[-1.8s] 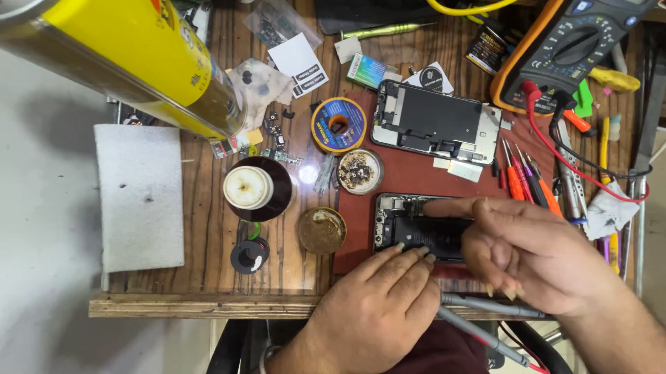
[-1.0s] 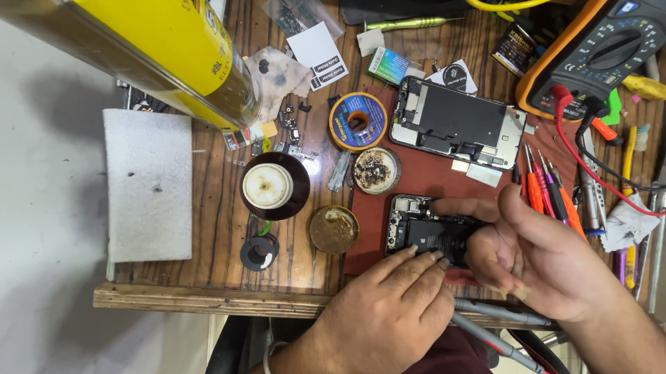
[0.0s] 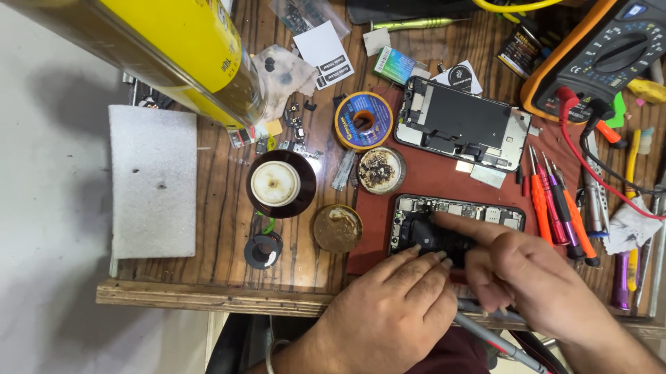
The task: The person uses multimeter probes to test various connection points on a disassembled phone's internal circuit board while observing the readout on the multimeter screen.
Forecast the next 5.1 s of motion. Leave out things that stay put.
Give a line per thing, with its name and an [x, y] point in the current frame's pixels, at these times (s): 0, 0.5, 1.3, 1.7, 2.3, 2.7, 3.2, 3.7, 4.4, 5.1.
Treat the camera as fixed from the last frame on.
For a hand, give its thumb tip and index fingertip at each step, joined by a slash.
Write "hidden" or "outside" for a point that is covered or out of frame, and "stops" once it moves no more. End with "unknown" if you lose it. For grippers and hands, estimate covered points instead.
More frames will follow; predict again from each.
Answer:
left hand: [444, 311]/[440, 286] [442, 313]/[437, 289] [439, 315]/[436, 288] [438, 313]/[441, 289] [437, 314]/[447, 291] [439, 316]/[450, 292] [432, 317]/[446, 293] [434, 316]/[447, 294] [435, 320]/[448, 294] [445, 321]/[462, 294]
right hand: [501, 234]/[449, 222] [519, 238]/[473, 217] [489, 234]/[487, 217] [495, 233]/[484, 212] [483, 231]/[487, 216] [490, 228]/[491, 218] [496, 229]/[501, 224] [528, 255]/[500, 221] [520, 257]/[508, 230] [469, 373]/[453, 350]

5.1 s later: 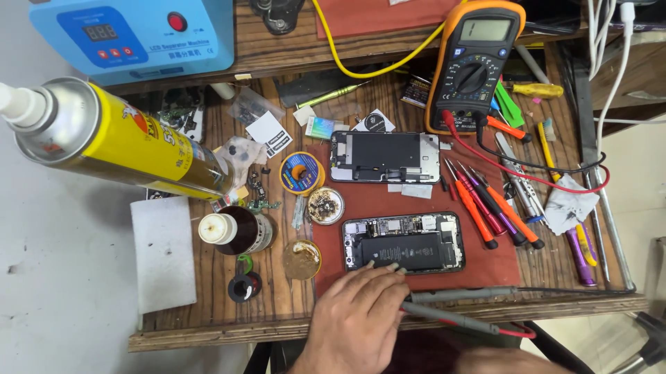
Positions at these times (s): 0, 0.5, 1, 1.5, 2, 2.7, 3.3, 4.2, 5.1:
grey multimeter probe with red tip and red lead: [445, 317] [476, 347] [445, 318] [343, 317] [322, 283] [318, 279] [318, 279] [330, 279] [331, 280]
grey multimeter probe with black tip and black lead: [458, 295] [514, 322] [562, 323] [621, 302] [482, 277] [457, 268] [459, 269] [459, 236] [457, 234]
left hand: [397, 313]/[402, 286] [429, 335]/[441, 305] [423, 317]/[425, 286] [401, 295]/[384, 271] [358, 266]/[348, 252] [359, 264]/[351, 255] [360, 263]/[350, 256] [362, 262]/[354, 256] [363, 263]/[354, 260]
right hand: [470, 373]/[453, 354] [462, 332]/[465, 293] [501, 313]/[505, 298] [586, 290]/[598, 270] [434, 268]/[439, 248] [413, 264]/[413, 250] [415, 263]/[415, 251] [419, 241]/[418, 226] [418, 238]/[416, 227]

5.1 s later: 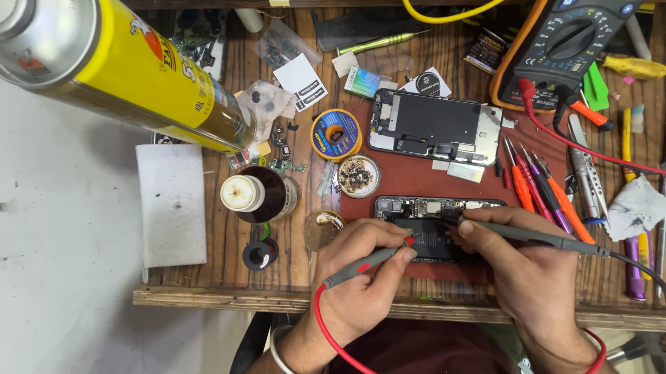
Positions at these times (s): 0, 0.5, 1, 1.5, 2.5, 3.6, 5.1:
grey multimeter probe with red tip and red lead: [366, 264] [366, 263] [366, 263] [364, 265] [364, 265] [364, 266] [429, 186]
grey multimeter probe with black tip and black lead: [527, 235] [526, 234] [526, 238] [569, 247] [557, 262] [533, 276] [576, 265]
left hand: [408, 251]/[398, 247] [407, 250]/[397, 246] [409, 250]/[399, 246] [408, 251]/[398, 246] [406, 251]/[399, 247] [408, 252]/[399, 247] [474, 203]/[470, 189]
right hand: [469, 229]/[467, 215] [469, 229]/[467, 215] [465, 234]/[465, 219] [509, 232]/[510, 219] [515, 234]/[517, 206] [504, 244]/[508, 217] [517, 240]/[521, 222]

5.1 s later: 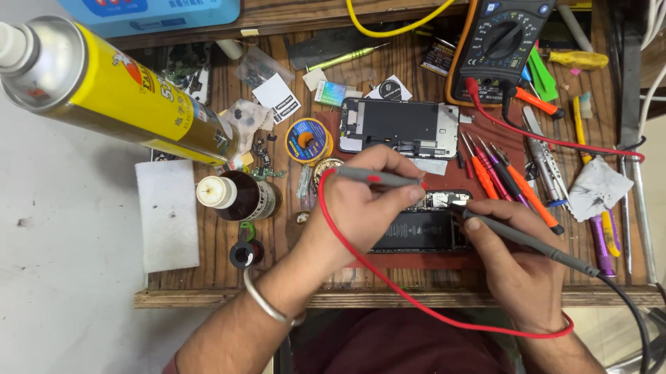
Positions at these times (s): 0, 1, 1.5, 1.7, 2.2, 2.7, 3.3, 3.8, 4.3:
grey multimeter probe with red tip and red lead: [379, 179] [398, 282] [413, 276] [414, 272] [405, 278] [416, 291] [423, 292] [403, 286] [397, 278]
grey multimeter probe with black tip and black lead: [526, 240] [511, 245] [509, 240] [510, 240] [498, 285] [460, 299] [469, 304] [488, 286] [504, 254]
left hand: [418, 190]/[414, 178] [413, 266]/[416, 242] [415, 272]/[420, 231] [413, 269]/[419, 229] [410, 261]/[406, 230] [421, 274]/[418, 248] [427, 283]/[428, 245] [423, 277]/[411, 237] [415, 272]/[401, 241]
right hand: [472, 223]/[475, 206] [461, 226]/[466, 208] [459, 226]/[464, 206] [460, 226]/[464, 208] [448, 240]/[463, 228] [436, 265]/[433, 238] [429, 264]/[440, 226] [443, 246]/[453, 231] [455, 233]/[462, 214]

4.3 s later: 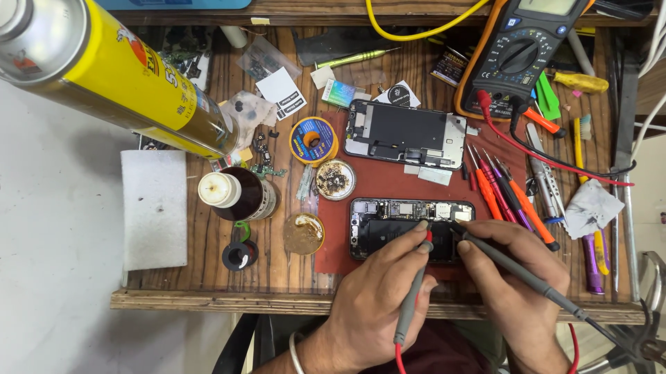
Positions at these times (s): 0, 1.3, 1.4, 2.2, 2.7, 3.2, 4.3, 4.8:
grey multimeter probe with red tip and red lead: [413, 290] [426, 297] [438, 302] [563, 281] [524, 265] [527, 265] [520, 268] [519, 267]
grey multimeter probe with black tip and black lead: [517, 270] [487, 313] [487, 320] [442, 321] [418, 306] [418, 296] [422, 304] [420, 305]
left hand: [430, 284]/[422, 252] [445, 307]/[440, 256] [451, 312]/[446, 256] [421, 287]/[428, 261] [434, 280]/[435, 254] [430, 278]/[435, 245] [430, 278]/[430, 250] [430, 277]/[429, 251]
right hand: [467, 246]/[475, 227] [439, 280]/[452, 240] [435, 287]/[457, 241] [506, 246]/[515, 238] [474, 244]/[481, 228] [474, 244]/[484, 231] [471, 242]/[478, 232] [471, 242]/[478, 230]

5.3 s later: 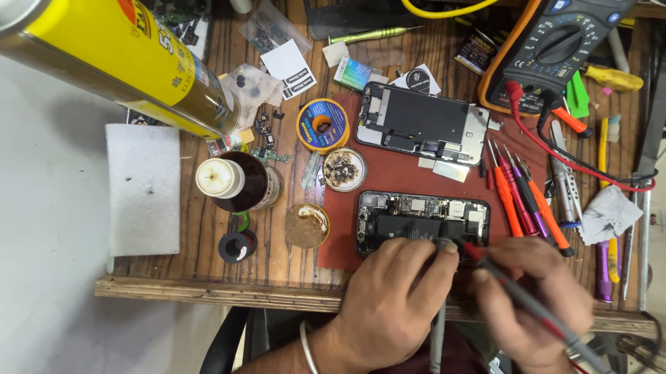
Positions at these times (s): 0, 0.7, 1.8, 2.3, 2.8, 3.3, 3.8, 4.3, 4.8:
grey multimeter probe with red tip and red lead: [531, 306] [503, 335] [339, 272] [342, 265] [340, 270] [350, 276] [344, 213] [342, 177] [349, 180]
grey multimeter probe with black tip and black lead: [440, 317] [490, 320] [538, 268] [483, 261] [442, 288] [459, 287] [496, 265] [496, 269] [480, 267]
left hand: [441, 283]/[452, 244] [455, 299]/[466, 272] [378, 243]/[367, 225] [383, 240]/[379, 217] [379, 237]/[373, 215] [393, 247]/[387, 225] [386, 211]/[388, 191] [377, 188]/[379, 181] [383, 190]/[386, 184]
right hand: [479, 268]/[503, 248] [466, 289]/[487, 262] [477, 251]/[481, 228] [437, 247]/[439, 223] [400, 263]/[404, 235] [420, 255]/[425, 230] [452, 243]/[455, 223] [447, 248]/[449, 226] [434, 245]/[436, 223]

